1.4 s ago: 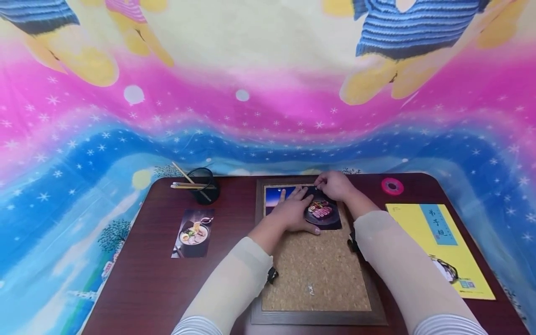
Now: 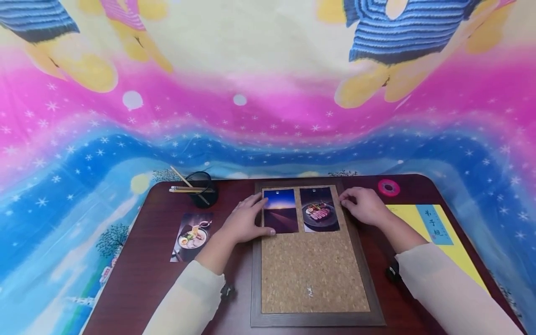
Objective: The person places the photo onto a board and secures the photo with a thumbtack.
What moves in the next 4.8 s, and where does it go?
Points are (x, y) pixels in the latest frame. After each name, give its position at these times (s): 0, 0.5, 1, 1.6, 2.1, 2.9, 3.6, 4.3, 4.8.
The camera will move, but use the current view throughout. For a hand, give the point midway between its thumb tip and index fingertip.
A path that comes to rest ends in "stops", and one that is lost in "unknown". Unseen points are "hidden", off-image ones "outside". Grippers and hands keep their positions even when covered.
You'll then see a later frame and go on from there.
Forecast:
left hand: (273, 214) (259, 215) (240, 220) (216, 225) (203, 232) (199, 240) (199, 241) (199, 237) (204, 234)
right hand: (345, 201) (358, 208) (367, 219) (369, 223) (372, 223) stops

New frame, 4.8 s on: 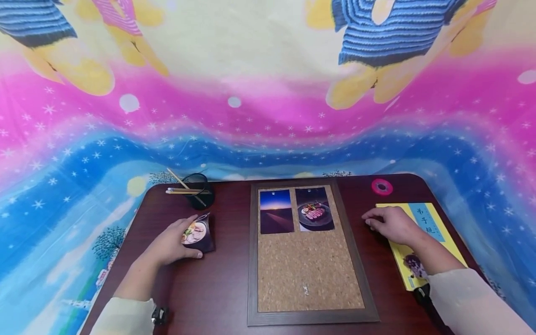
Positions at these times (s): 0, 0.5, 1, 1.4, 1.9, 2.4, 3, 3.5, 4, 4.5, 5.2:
ramen bowl photo: (196, 234) (206, 232) (217, 232) (229, 233) (248, 236) (267, 242) (284, 251) (296, 257) (305, 261) (307, 263) (307, 266)
small clear thumbtack: hidden hidden hidden hidden hidden hidden hidden hidden (316, 228) (307, 230) (299, 234)
left hand: (201, 235) (213, 233) (225, 233) (237, 233) (254, 237) (272, 243) (287, 252) (299, 257) (307, 261) (309, 263) (311, 266)
right hand: (369, 221) (368, 220) (363, 223) (358, 226) (351, 229) (344, 229) (332, 230) (326, 229) (321, 228) (312, 230) (302, 233)

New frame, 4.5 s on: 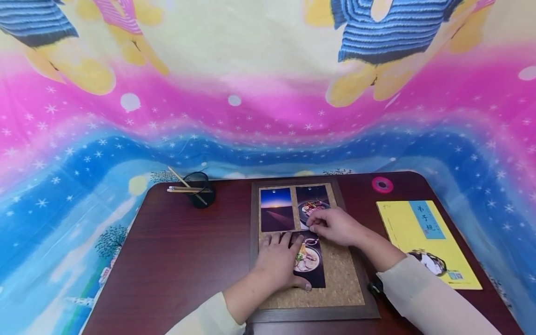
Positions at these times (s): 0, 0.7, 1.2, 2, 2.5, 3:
small clear thumbtack: (307, 228) (299, 232) stops
right hand: (313, 228) (303, 231) stops

